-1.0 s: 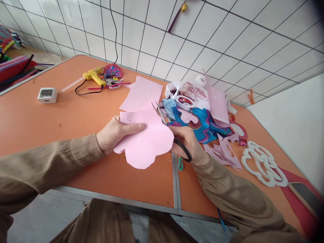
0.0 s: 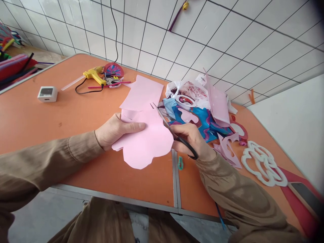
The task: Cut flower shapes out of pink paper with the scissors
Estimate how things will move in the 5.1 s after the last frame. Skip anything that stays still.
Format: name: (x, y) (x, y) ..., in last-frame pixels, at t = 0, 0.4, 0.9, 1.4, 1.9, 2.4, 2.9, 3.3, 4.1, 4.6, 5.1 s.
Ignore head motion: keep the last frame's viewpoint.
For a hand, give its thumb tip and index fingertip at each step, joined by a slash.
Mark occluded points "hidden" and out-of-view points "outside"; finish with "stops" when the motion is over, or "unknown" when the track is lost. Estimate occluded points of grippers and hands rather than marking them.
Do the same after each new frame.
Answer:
right hand: (164, 141)/(164, 142) (168, 144)/(169, 145) (171, 145)/(172, 145) (169, 145)/(171, 146) (172, 145)/(172, 146) (170, 144)/(172, 146) (169, 144)/(173, 145) (166, 145)/(169, 144) (162, 144)/(167, 144) (160, 144)/(162, 144) (158, 147)/(166, 147)

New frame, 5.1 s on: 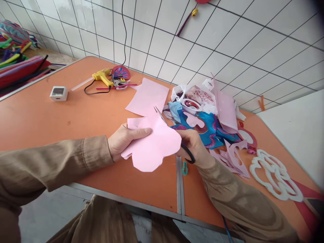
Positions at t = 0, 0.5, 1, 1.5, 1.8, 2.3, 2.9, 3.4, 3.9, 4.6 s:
pink paper partly cut into a flower shape: (151, 142) (152, 142) (151, 142) (151, 142) (150, 142) (150, 143) (149, 146) (149, 148) (148, 149) (150, 148)
black-handled scissors: (174, 130) (173, 130) (175, 133) (176, 133) (177, 134) (179, 135) (183, 138) (188, 140) (190, 142) (186, 140)
left hand: (155, 130)/(155, 130) (156, 130)/(155, 131) (156, 130)/(156, 128) (155, 130)/(155, 128) (157, 130)/(156, 127) (157, 131)/(155, 129) (157, 135)/(157, 131) (160, 137)/(161, 130) (159, 140)/(159, 130) (161, 139)/(162, 131)
right hand: (163, 150)/(171, 150) (162, 148)/(175, 150) (165, 148)/(168, 147) (166, 146)/(171, 145) (169, 145)/(178, 147) (173, 147)/(179, 148) (181, 147)/(185, 151) (185, 149)/(193, 152) (186, 150)/(197, 153) (182, 149)/(188, 151)

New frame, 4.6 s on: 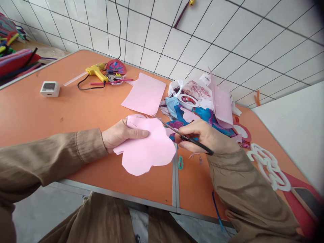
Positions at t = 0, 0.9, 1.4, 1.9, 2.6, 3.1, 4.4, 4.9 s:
black-handled scissors: (181, 135) (183, 136) (186, 138) stops
left hand: (155, 134)/(157, 127) (154, 136)/(156, 127) (153, 137)/(155, 127) (152, 138)/(157, 128) (153, 139)/(154, 129) (154, 138)/(155, 129) (153, 141)/(157, 132) (155, 143)/(159, 131)
right hand: (177, 144)/(183, 146) (179, 145)/(184, 148) (184, 146)/(190, 150) (183, 146)/(188, 150) (182, 146)/(187, 150) (182, 147)/(186, 150) (181, 147)/(187, 150) (183, 147)/(191, 152)

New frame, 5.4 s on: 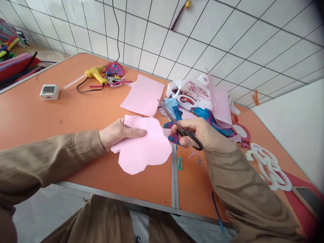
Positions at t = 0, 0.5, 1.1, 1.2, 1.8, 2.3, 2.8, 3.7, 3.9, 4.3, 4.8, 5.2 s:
pink paper partly cut into a flower shape: (142, 144) (144, 153) (143, 141) (143, 140) (143, 140) (142, 141) (143, 140) (141, 135) stops
black-handled scissors: (178, 126) (173, 126) (168, 129) (169, 128) (170, 129) (169, 129) (168, 130) (166, 126) stops
left hand: (151, 133)/(155, 125) (154, 144)/(152, 134) (150, 128)/(150, 125) (150, 127)/(149, 125) (151, 127)/(149, 125) (151, 128)/(151, 124) (150, 128)/(149, 125) (147, 123)/(146, 121) stops
right hand: (172, 141)/(172, 136) (160, 135)/(165, 137) (161, 139)/(168, 143) (162, 138)/(168, 142) (162, 136)/(161, 135) (162, 137)/(161, 136) (160, 139)/(162, 139) (170, 127)/(166, 127) (171, 127)/(166, 128) (168, 126)/(165, 127) (168, 126)/(165, 128) (169, 126)/(165, 130)

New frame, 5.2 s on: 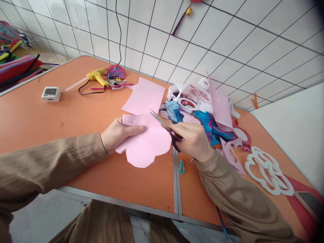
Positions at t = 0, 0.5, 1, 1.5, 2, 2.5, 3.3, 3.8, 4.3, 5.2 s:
pink paper partly cut into a flower shape: (144, 139) (144, 139) (145, 143) (144, 140) (144, 135) (145, 135) (141, 129) (140, 127) (139, 131) (143, 149)
black-handled scissors: (169, 130) (170, 128) (180, 121) (172, 130) (169, 131) (169, 132) (219, 146) (187, 166) (166, 155) (163, 169)
left hand: (151, 128)/(148, 126) (150, 127)/(149, 124) (154, 131)/(153, 126) (153, 129)/(151, 123) (152, 126)/(149, 120) (151, 126)/(147, 121) (148, 120)/(145, 116) (147, 120)/(145, 116) (148, 122)/(145, 118) (154, 141)/(154, 132)
right hand: (171, 130)/(167, 133) (168, 130)/(167, 133) (168, 130)/(169, 125) (166, 134)/(170, 128) (173, 136)/(173, 135) (173, 137)/(172, 137) (231, 159)/(195, 147) (194, 192)/(180, 174) (169, 161)/(165, 155) (164, 131)/(161, 137)

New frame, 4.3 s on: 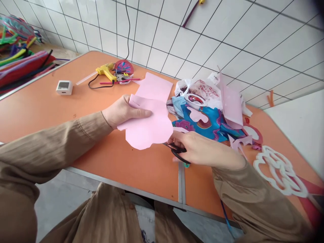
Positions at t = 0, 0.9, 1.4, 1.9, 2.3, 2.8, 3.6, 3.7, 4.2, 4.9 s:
pink paper partly cut into a flower shape: (147, 122) (150, 140) (148, 152) (149, 151) (157, 135) (162, 126) (161, 128) (160, 129) (158, 130) (159, 131)
black-handled scissors: (172, 148) (168, 158) stops
left hand: (156, 114)/(153, 111) (161, 132)/(161, 125) (163, 148)/(162, 138) (162, 146)/(163, 138) (144, 97)/(154, 126) (159, 127)/(157, 125) (161, 126)/(160, 122) (161, 127)/(160, 122) (160, 127)/(162, 123) (160, 129)/(162, 122)
right hand: (174, 154)/(170, 148) (172, 123)/(167, 130) (156, 150)/(170, 154) (156, 145)/(174, 151) (165, 130)/(180, 140) (168, 125)/(181, 137) (165, 126)/(178, 139) (165, 127)/(175, 140) (164, 129)/(169, 140) (163, 130)/(173, 142)

